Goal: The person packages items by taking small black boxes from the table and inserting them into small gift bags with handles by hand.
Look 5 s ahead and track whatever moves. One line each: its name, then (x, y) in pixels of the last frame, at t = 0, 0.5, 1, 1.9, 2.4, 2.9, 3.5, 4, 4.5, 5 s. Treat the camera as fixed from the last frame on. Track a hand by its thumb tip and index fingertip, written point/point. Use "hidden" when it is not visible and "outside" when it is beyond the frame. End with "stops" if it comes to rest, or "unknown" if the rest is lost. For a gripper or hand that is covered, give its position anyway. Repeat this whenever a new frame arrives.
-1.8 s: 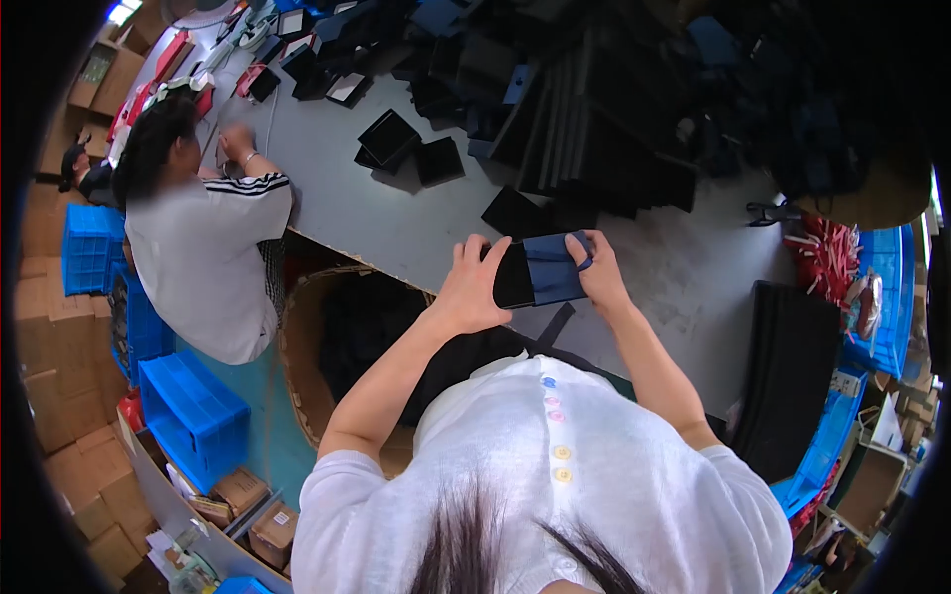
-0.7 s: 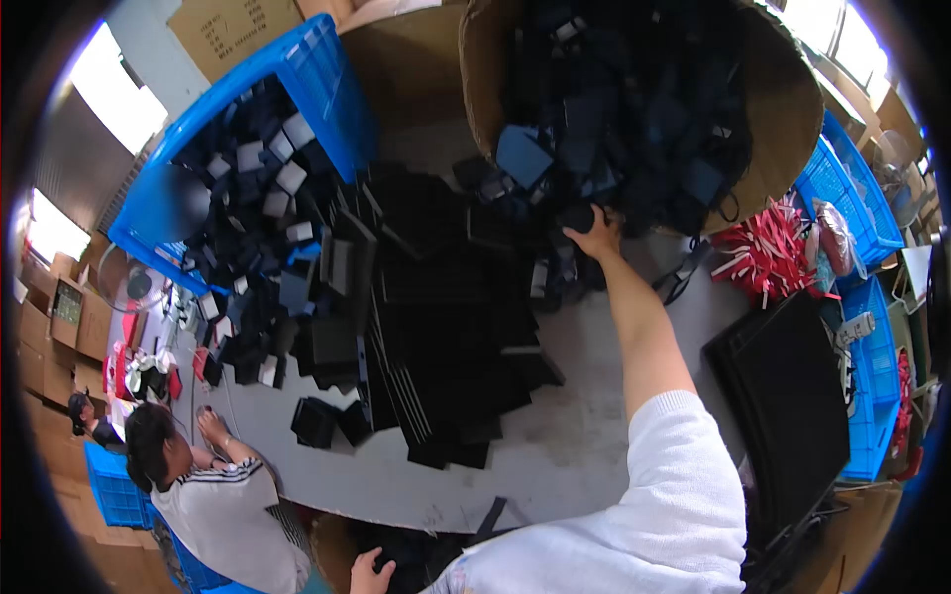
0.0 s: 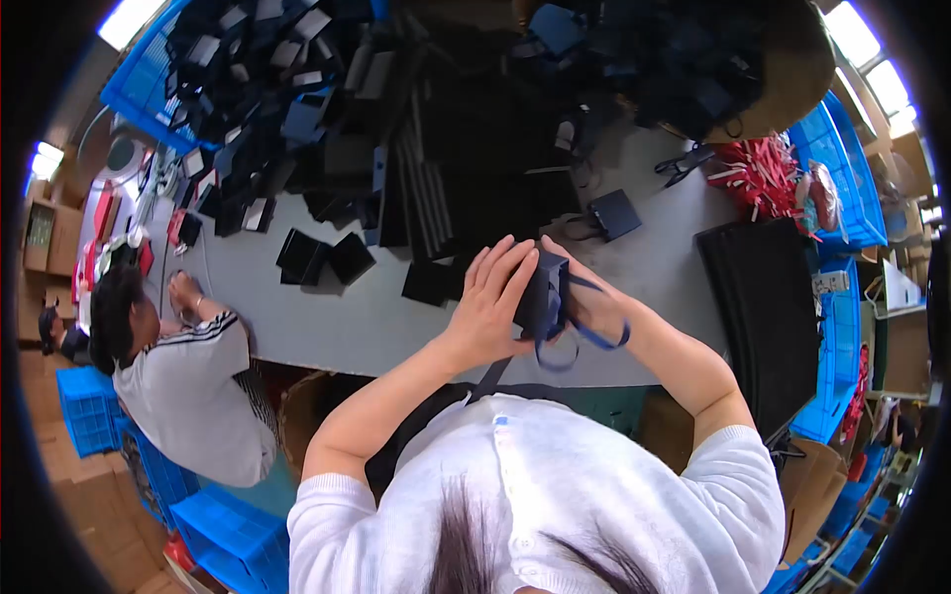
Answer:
navy gift bag with handles: (544, 294) (431, 309) (450, 286) (474, 292) (462, 317) (468, 319) (468, 316) (465, 342) (472, 369) (481, 392)
small black box: (299, 254) (299, 254) (305, 249) (415, 325) (411, 345) (415, 350) (414, 349) (425, 383) (438, 415) (407, 391)
left hand: (537, 336)/(542, 255) (465, 337)/(415, 280) (326, 268)/(282, 243) (420, 336)/(383, 277) (375, 310)/(387, 319) (373, 314)/(388, 325) (375, 312)/(383, 319) (411, 344)/(408, 330) (405, 369)/(420, 364) (368, 373)/(370, 357)
right hand: (548, 242)/(519, 271) (443, 253)/(424, 244) (450, 249)/(449, 256) (477, 267)/(483, 246) (467, 292)/(475, 262) (472, 301)/(476, 268) (472, 297)/(472, 264) (462, 321)/(458, 288) (464, 350)/(461, 326) (473, 371)/(442, 335)

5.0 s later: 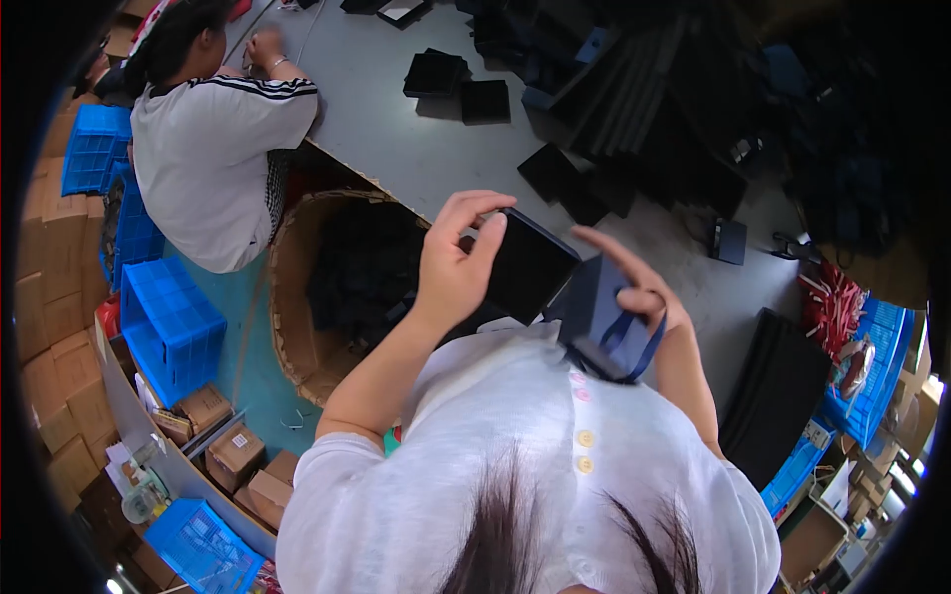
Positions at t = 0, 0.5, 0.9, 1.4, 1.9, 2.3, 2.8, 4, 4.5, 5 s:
navy gift bag with handles: (606, 316) (581, 300) (560, 287) (598, 289) (563, 319) (623, 247) (533, 192) (512, 141) (504, 186) (540, 235)
small black box: (523, 266) (462, 252) (476, 292) (441, 280) (448, 279) (371, 238) (322, 31) outside outside outside
small black box: outside outside outside outside outside outside outside outside (376, 18) (370, 97)
black foam insert: hidden hidden hidden hidden hidden (583, 187) (537, 205) stops
left hand: (500, 220)/(512, 204) (506, 237)/(501, 214) (476, 204)/(528, 200) (492, 312)/(468, 197) (514, 319)/(517, 217) (466, 266)/(416, 176) (352, 49)/(319, 45) outside (380, 14)/outside (442, 38)/(446, 25)
right hand: (632, 294)/(587, 233) (611, 281)/(565, 226) (577, 257)/(539, 231) (609, 264)/(556, 247) (561, 313)/(520, 226) (629, 222)/(579, 180) (541, 162)/(523, 166) (511, 74)/(505, 90) (519, 154)/(513, 166) (559, 205)/(546, 204)

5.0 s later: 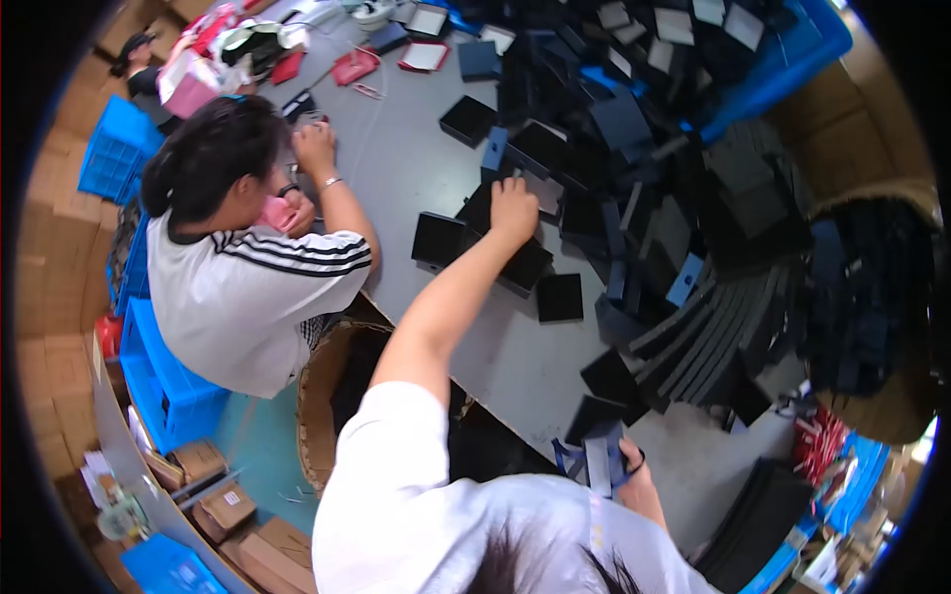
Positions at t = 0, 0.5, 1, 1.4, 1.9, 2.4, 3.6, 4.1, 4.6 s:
navy gift bag with handles: (602, 460) (640, 491) (596, 465) (608, 454) (638, 479) (675, 472) (647, 462) (504, 514) hidden
navy gift bag with handles: (741, 419) (741, 419) (741, 419) (741, 419) (741, 419) (741, 419) (741, 419) (747, 417) (671, 470)
small black box with white lining: (541, 195) (532, 208) (556, 450) (568, 447) (570, 445) (562, 445) (623, 488) hidden hidden
left hand: (524, 209)/(529, 190) (540, 220)/(534, 214) (556, 466)/(557, 433) (562, 469)/(574, 437) (566, 462)/(591, 447) (536, 441)/(571, 434) (604, 507)/(635, 463) (520, 483)/(521, 454) (655, 509)/(676, 465)
right hand: (624, 442)/(608, 426) (663, 473)/(639, 466) (616, 456)/(606, 436) (622, 452)/(624, 423) (660, 463)/(649, 454) (695, 458)/(682, 453) (670, 466)/(675, 445) (716, 431)/(741, 409) (688, 480)/(687, 454)

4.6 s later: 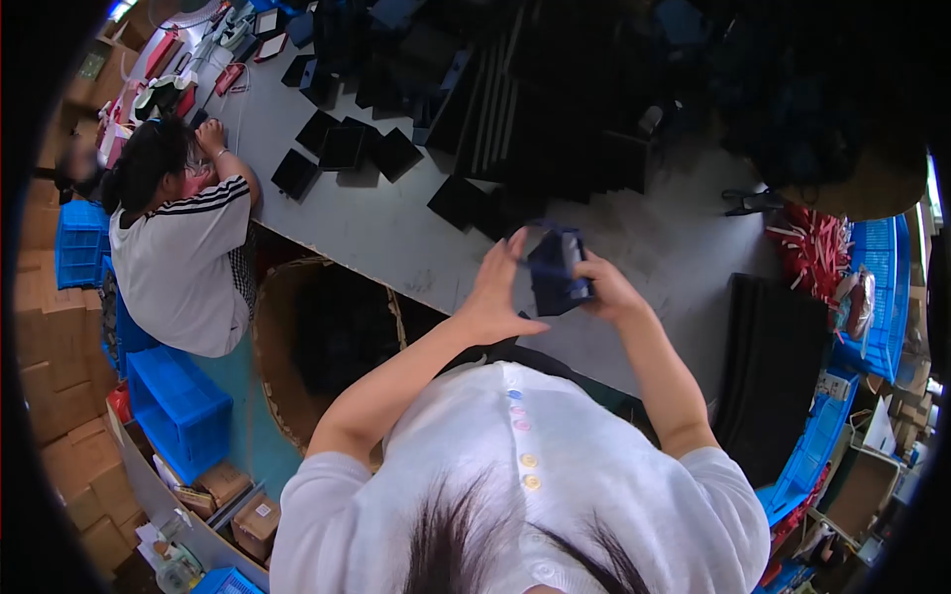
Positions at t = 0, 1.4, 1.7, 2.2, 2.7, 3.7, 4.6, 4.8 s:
navy gift bag with handles: (557, 272) (549, 225) (550, 240) (548, 239) (532, 251) hidden hidden hidden
small black box: (343, 147) (338, 160) (400, 237) (414, 246) (471, 260) hidden hidden hidden
navy gift bag with handles: hidden hidden hidden hidden hidden (691, 117) (524, 252) (504, 254)
left hand: (539, 316)/(526, 242) (363, 162)/(319, 142) (381, 251)/(389, 199) (418, 270)/(399, 213) (469, 294)/(470, 220) (391, 304)/(382, 279) (534, 296)/(518, 214) (522, 295)/(492, 212)
right hand: (573, 269)/(562, 242) (553, 192)/(553, 168) (558, 206)/(558, 186) (559, 213)/(557, 192) (542, 225)/(539, 207) (693, 146)/(684, 116) (553, 231)/(541, 207) (527, 222)/(510, 200)

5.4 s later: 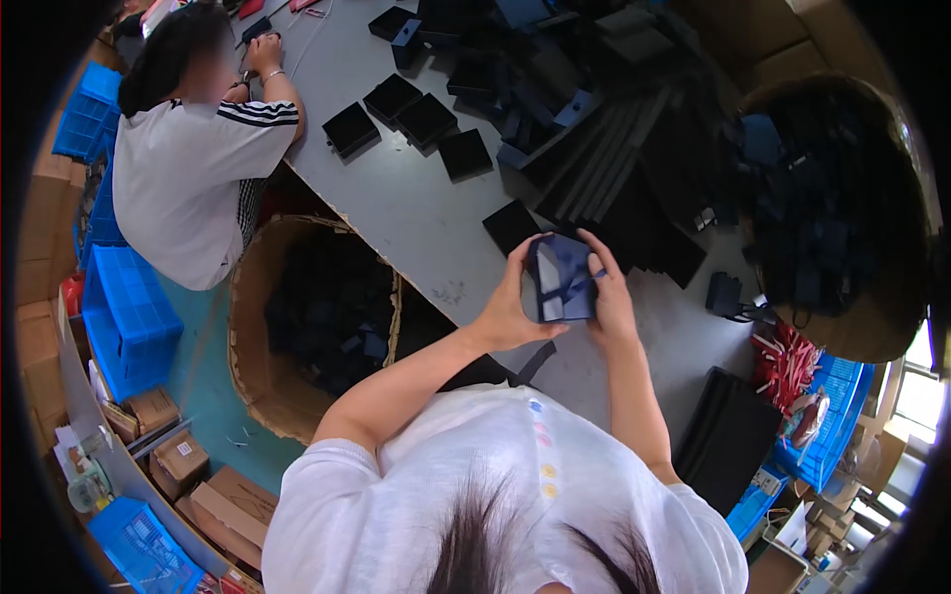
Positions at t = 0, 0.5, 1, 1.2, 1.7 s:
small black box: (426, 122) (434, 121) (476, 196) (544, 278) (536, 306)
navy gift bag with handles: (563, 278) (599, 281) (604, 290) (593, 296) (571, 311)
left hand: (562, 322)/(536, 233) (450, 139)/(432, 106) (481, 224)/(459, 165) (531, 312)/(549, 238) (558, 322)/(566, 253)
right hand: (598, 253)/(587, 234) (636, 262)/(640, 240) (637, 274)/(636, 256) (625, 277)/(619, 259) (599, 295)/(597, 280)

